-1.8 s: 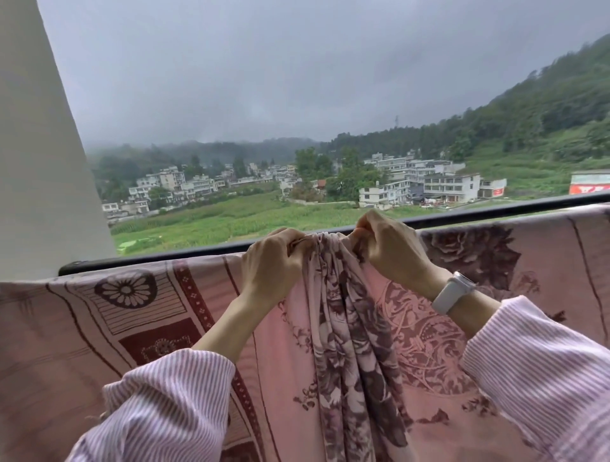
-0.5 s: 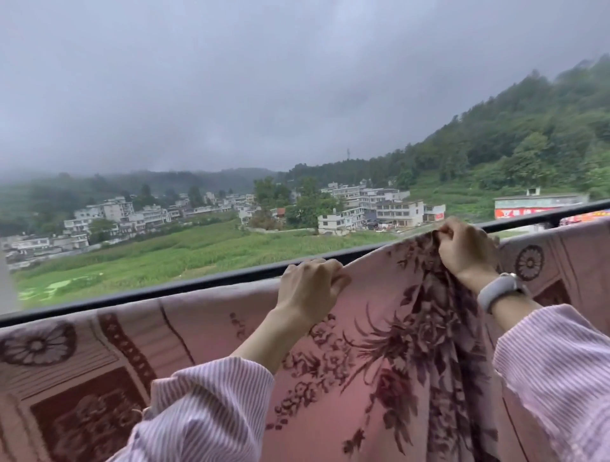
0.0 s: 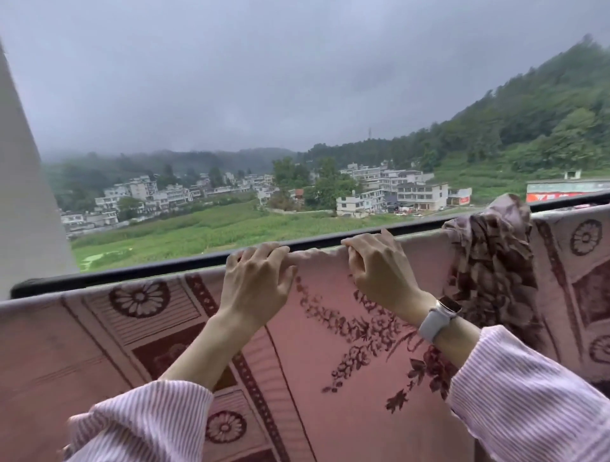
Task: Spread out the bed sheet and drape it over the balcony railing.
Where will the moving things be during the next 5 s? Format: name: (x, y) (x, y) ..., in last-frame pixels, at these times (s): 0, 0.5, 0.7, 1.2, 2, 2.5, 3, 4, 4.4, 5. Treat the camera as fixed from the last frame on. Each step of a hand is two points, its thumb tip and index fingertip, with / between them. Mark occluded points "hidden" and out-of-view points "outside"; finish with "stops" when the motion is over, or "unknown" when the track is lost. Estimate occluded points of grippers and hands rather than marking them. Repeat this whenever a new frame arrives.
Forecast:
pink floral bed sheet: (372, 348) (123, 438) (63, 461) outside (60, 404) outside (43, 428) (69, 346) (104, 348) (80, 408)
left hand: (294, 263)/(289, 243) outside outside outside outside outside outside outside (20, 283)/(28, 294) outside
right hand: (352, 249)/(343, 243) (54, 327)/(52, 300) outside outside outside outside (25, 241)/(40, 239) (49, 207)/(70, 209) (114, 246)/(118, 246) (42, 301)/(60, 296)

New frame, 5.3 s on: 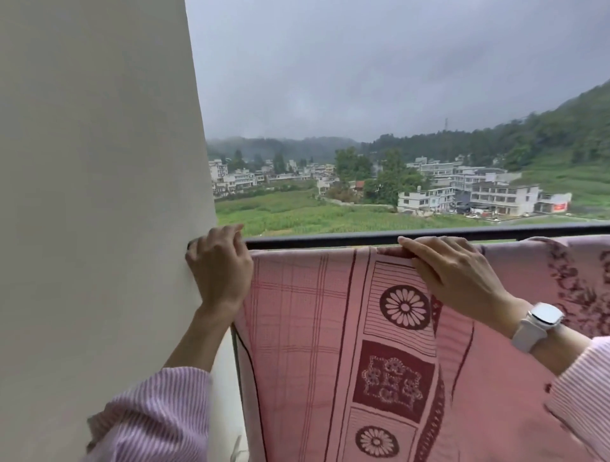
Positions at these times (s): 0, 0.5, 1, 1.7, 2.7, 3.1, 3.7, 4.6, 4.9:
pink floral bed sheet: (419, 352) (551, 352) outside outside outside outside outside outside outside
left hand: (237, 236)/(239, 228) (505, 251)/(477, 244) (594, 223)/(569, 230) outside outside outside outside outside outside
right hand: (412, 256)/(403, 236) (568, 258)/(558, 247) outside outside outside outside outside outside outside

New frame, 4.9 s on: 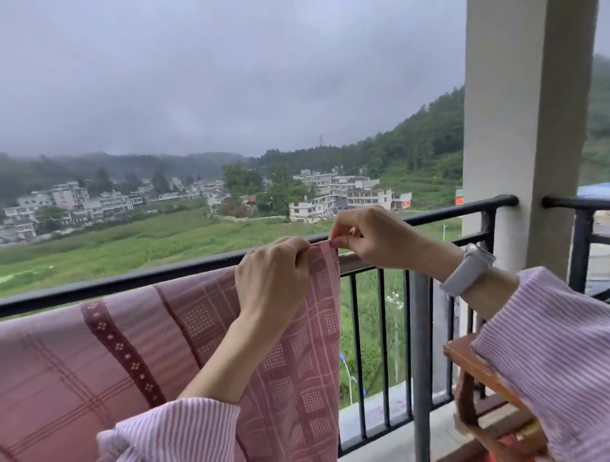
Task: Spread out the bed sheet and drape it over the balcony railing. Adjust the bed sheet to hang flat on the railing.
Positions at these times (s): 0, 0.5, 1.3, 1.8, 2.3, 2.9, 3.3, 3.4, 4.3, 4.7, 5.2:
pink floral bed sheet: (191, 352) (361, 307) (453, 327) (445, 340) (459, 250) (453, 319) (481, 314) (486, 311) (434, 371) (434, 379) (441, 380)
left hand: (313, 241)/(310, 242) (449, 223)/(434, 219) (450, 262)/(425, 243) (438, 277)/(438, 276) (459, 256)/(449, 259) (505, 341)/(491, 345) (506, 326)/(506, 341) (506, 329)/(505, 343) (515, 406)/(526, 408) (530, 412)/(538, 407) (532, 417)/(543, 402)
right hand: (331, 242)/(330, 243) (438, 227)/(442, 228) (441, 265)/(424, 253) (394, 274)/(403, 280) (423, 201)/(413, 202) (426, 319)/(419, 324) (419, 262)/(417, 266) (427, 254)/(423, 257) (478, 442)/(416, 393) outside/(420, 418) (436, 410)/(453, 403)

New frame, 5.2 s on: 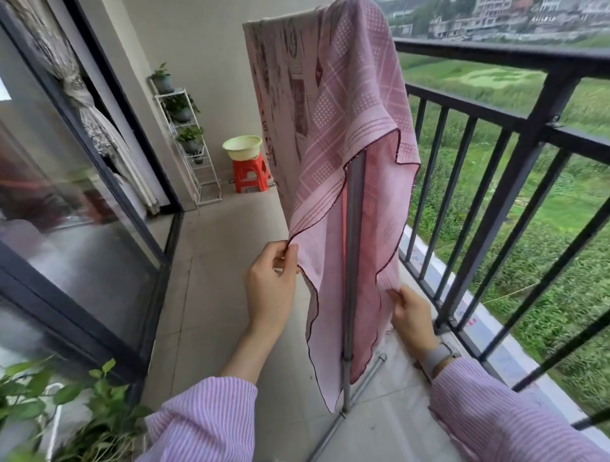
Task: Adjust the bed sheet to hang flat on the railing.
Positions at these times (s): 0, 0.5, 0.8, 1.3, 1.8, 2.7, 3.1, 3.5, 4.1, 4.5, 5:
pink floral bed sheet: (319, 181) (319, 177) (309, 143) (266, 139) (269, 98) (282, 85) (267, 87) (268, 79) (263, 79) (263, 76) (255, 66)
left hand: (292, 245)/(297, 252) (327, 243)/(313, 236) (322, 165)/(322, 141) (305, 46)/(317, 18) (311, 20)/(323, 9) (284, 12)/(295, 17) (279, 23)/(294, 23) (275, 14)/(289, 23) (272, 21)/(285, 20) (272, 22)/(284, 19) (259, 21)/(273, 20)
right hand: (391, 289)/(394, 301) (409, 314)/(398, 308) (389, 163)/(394, 136) (425, 3)/(427, 14) (310, 42)/outside (293, 26)/(303, 14) (281, 24)/(301, 16) (279, 24)/(298, 9) (276, 27)/(293, 14) (272, 25)/(287, 9) (262, 28)/(276, 19)

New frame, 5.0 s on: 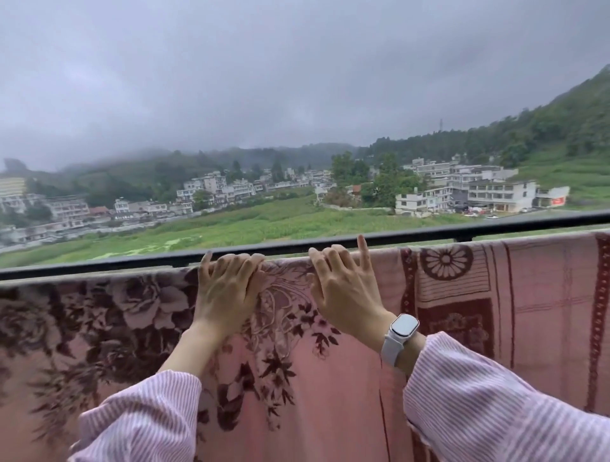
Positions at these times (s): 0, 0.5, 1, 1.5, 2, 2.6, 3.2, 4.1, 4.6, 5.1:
pink floral bed sheet: (281, 357) (217, 364) (204, 356) (259, 354) (451, 336) outside outside outside (399, 342) (152, 372)
left hand: (262, 268)/(259, 261) (205, 271)/(208, 263) (145, 256)/(149, 239) (237, 266)/(238, 269) (512, 257)/(502, 236) outside outside outside (378, 267)/(355, 252) (133, 298)/(143, 264)
right hand: (313, 276)/(316, 255) (255, 270)/(260, 263) (259, 256)/(259, 254) (355, 269)/(351, 249) outside outside outside outside (453, 272)/(444, 246) (189, 296)/(207, 262)

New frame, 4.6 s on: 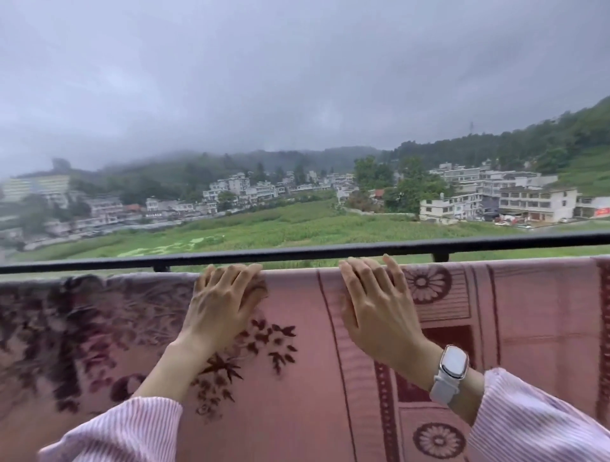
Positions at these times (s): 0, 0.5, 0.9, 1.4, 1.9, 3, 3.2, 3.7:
pink floral bed sheet: (276, 367) (46, 378) outside outside outside outside outside outside
left hand: (267, 287)/(260, 270) (39, 305)/(61, 271) outside outside outside outside outside outside
right hand: (344, 296)/(346, 267) (90, 305)/(119, 272) outside outside outside outside outside outside

